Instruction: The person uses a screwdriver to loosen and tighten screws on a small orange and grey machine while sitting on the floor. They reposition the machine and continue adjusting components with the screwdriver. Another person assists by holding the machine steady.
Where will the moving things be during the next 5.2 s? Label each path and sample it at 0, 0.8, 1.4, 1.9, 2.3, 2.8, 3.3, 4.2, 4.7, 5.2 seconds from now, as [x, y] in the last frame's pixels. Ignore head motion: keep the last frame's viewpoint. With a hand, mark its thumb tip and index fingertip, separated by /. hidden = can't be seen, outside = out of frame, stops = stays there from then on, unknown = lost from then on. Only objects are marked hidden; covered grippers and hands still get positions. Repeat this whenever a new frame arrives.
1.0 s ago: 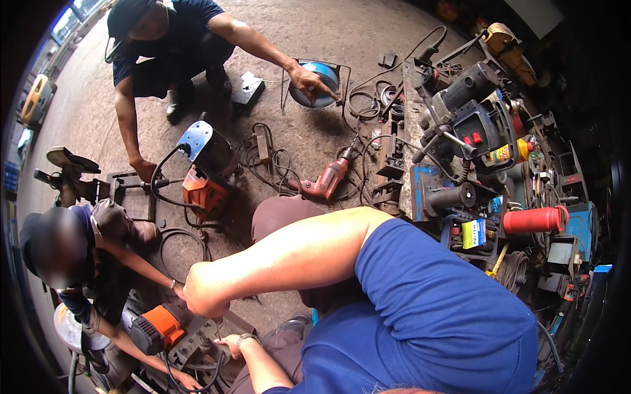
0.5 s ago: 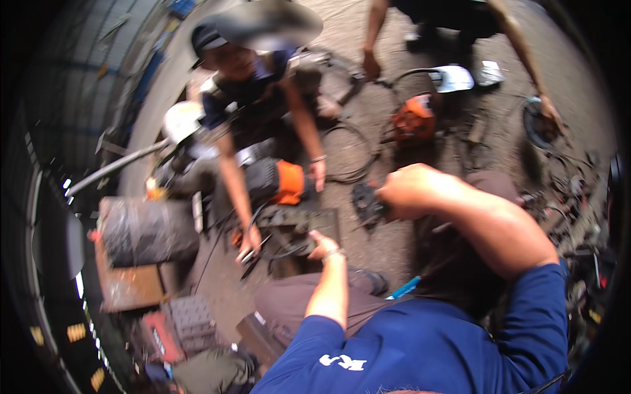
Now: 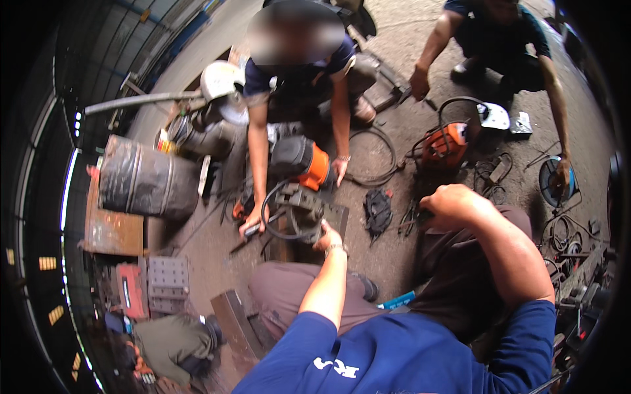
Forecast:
screwdriver with green and black handle: hidden hidden hidden hidden hidden [386, 203] [344, 187] [378, 195] [395, 246] [386, 239]
left hand: [326, 220]/[319, 245] [320, 217]/[313, 244] [318, 213]/[318, 233] [315, 215]/[322, 226] [322, 217]/[322, 241] [376, 212]/[377, 209] [324, 173]/[342, 174] [391, 185]/[391, 203] [404, 216]/[405, 224] [364, 229]/[369, 230]
right hand: [430, 225]/[433, 210] [428, 225]/[424, 209] [401, 231]/[402, 216] [411, 229]/[408, 219] [420, 230]/[424, 219] [411, 213]/[409, 197] [384, 231]/[390, 212] [401, 179]/[415, 181] [414, 210]/[409, 205] [288, 298]/[257, 284]

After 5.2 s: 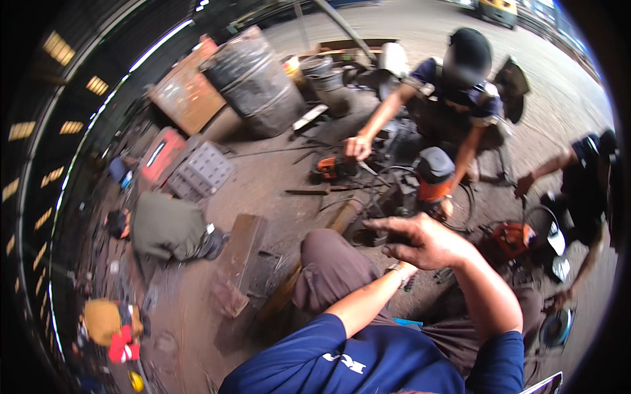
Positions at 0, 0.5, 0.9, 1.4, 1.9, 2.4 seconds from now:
screwdriver with green and black handle: [435, 269] [433, 257] [426, 249] [435, 258] [386, 271] [504, 214]
left hand: [423, 250]/[426, 254] [437, 248]/[441, 249] [427, 225]/[433, 230] [440, 224]/[444, 237] [391, 227]/[395, 233] [368, 190]/[366, 188]
right hand: [394, 249]/[376, 222] [430, 275]/[438, 266] [420, 270]/[427, 260] [425, 270]/[431, 260] [381, 286]/[384, 279] [501, 233]/[504, 224]

